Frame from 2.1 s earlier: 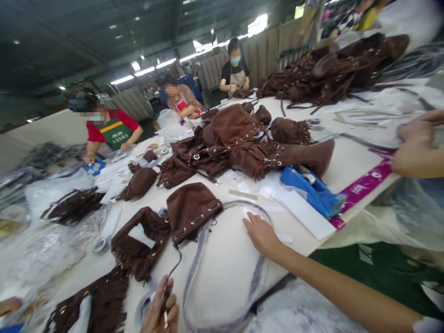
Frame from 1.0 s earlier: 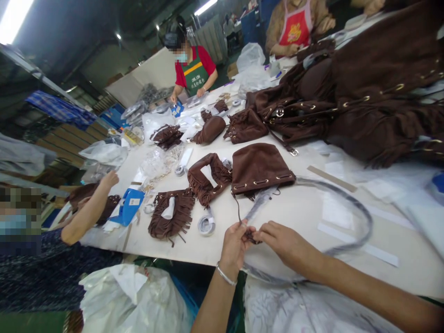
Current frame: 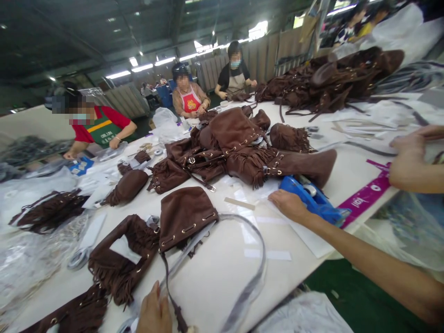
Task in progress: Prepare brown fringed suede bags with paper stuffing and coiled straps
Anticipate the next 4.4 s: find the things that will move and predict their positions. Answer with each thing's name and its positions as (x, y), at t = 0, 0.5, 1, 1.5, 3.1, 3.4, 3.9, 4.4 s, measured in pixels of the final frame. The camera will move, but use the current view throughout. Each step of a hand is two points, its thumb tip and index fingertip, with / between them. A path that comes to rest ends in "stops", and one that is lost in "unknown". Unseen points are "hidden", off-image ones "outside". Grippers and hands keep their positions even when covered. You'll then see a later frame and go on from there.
clear plastic sleeve: (267, 199) (268, 204) (262, 204) (271, 209) (351, 214) (317, 194) (282, 202) outside
left hand: (166, 291)/(161, 281) (205, 264)/(204, 252) (264, 211)/(253, 195) (270, 213)/(270, 216) (280, 185)/(281, 180) (277, 183)/(279, 179) (291, 211)/(289, 214) (198, 324)/(204, 331)
right hand: (272, 200)/(271, 202) (269, 198)/(274, 206) (265, 198)/(267, 202) (275, 196)/(272, 197) (360, 189)/(361, 188) (333, 187)/(332, 185) (298, 193)/(297, 194) unknown

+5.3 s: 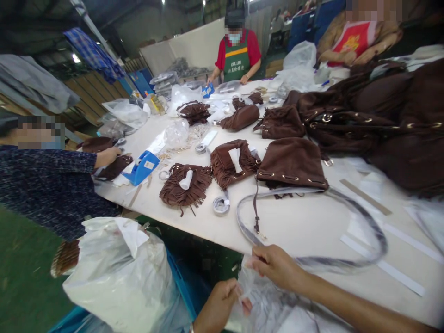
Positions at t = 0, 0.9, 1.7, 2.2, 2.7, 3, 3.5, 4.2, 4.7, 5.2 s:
clear plastic sleeve: (246, 282) (234, 263) (239, 259) (245, 259) (253, 258) (255, 258) (256, 257) (259, 252) (265, 244) (263, 234)
left hand: (245, 281)/(251, 297) (248, 237)/(246, 241) (256, 235)/(251, 239) (258, 229)/(260, 233) (256, 223)/(264, 230) (255, 219)/(263, 226) (256, 214)/(263, 221) (266, 221)/(257, 208) (270, 211)/(267, 206) (269, 200)/(268, 199)
right hand: (251, 261)/(260, 270) (259, 206)/(257, 207) (268, 199)/(266, 203) (264, 202)/(264, 206) (260, 204)/(263, 209) (259, 207)/(262, 210) (259, 209)/(264, 210) (261, 205)/(265, 208) (266, 206)/(270, 210) (269, 213)/(265, 214)

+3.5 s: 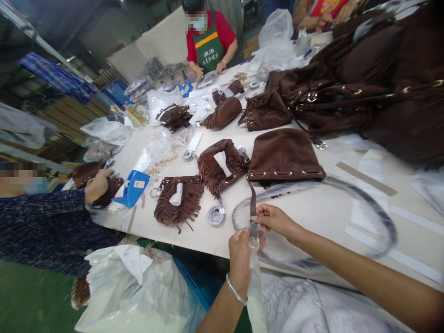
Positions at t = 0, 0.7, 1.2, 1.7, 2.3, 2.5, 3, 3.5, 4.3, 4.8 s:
clear plastic sleeve: (255, 276) (257, 269) (262, 259) (258, 248) (267, 252) (265, 249) (259, 241) (257, 232) (256, 223) (257, 220)
left hand: (249, 226)/(258, 231) (261, 231)/(250, 216) (262, 220)/(260, 213) (260, 208)/(260, 205) (255, 207)/(259, 207) (250, 214)/(256, 213) (254, 215)/(262, 222) (252, 209)/(258, 211) (252, 194)/(259, 196) (247, 187)/(254, 188)
right hand: (252, 220)/(257, 218) (252, 214)/(258, 216) (258, 215)/(263, 218) (262, 222)/(260, 221) (261, 223)/(260, 234) (260, 219)/(260, 229) (261, 205)/(266, 214) (252, 196)/(256, 201) (263, 204)/(260, 205) (263, 192)/(258, 193)

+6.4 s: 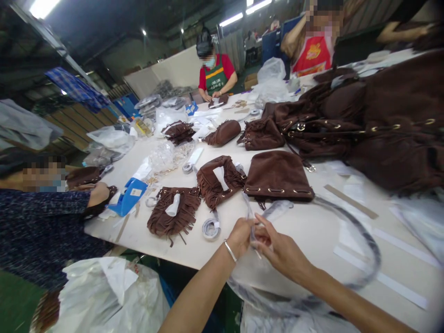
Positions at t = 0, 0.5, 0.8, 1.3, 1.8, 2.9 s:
clear plastic sleeve: (252, 227) (251, 240) (254, 229) (253, 227) (250, 218) (246, 210)
left hand: (261, 221)/(261, 225) (254, 220)/(256, 218) (256, 222)/(258, 220) (255, 219)/(259, 218) (244, 210)/(254, 211) (248, 207)/(252, 205)
right hand: (263, 241)/(259, 217) (264, 256)/(253, 254) (257, 225)/(258, 225) (254, 237)/(250, 221) (253, 218)/(245, 217) (243, 201)/(246, 203)

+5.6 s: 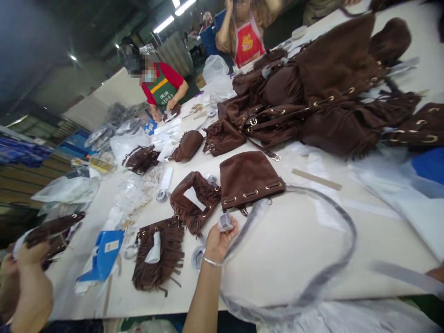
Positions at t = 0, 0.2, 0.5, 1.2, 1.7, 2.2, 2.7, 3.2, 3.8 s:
white paper strip: hidden (285, 216) (237, 216) (242, 217) (238, 221) (238, 219) (243, 223) (239, 218) (231, 222)

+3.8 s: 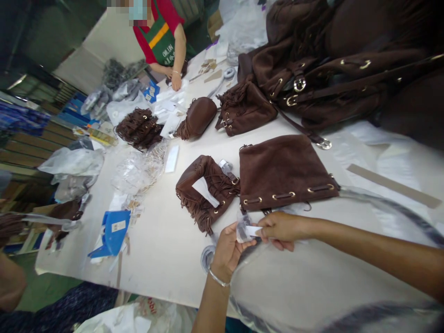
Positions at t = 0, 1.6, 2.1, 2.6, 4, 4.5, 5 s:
brown suede bag with eyelets and straps: (286, 173) (262, 179) (261, 181) (263, 179) (283, 172) stops
white paper strip: (253, 231) (251, 237) (258, 240) (260, 238) (249, 222) stops
left hand: (247, 228)/(252, 223) (243, 228)/(239, 223) (241, 236)/(239, 228) (241, 228)/(237, 225) (236, 218)/(241, 220) (239, 223)/(245, 221) (237, 220)/(242, 220)

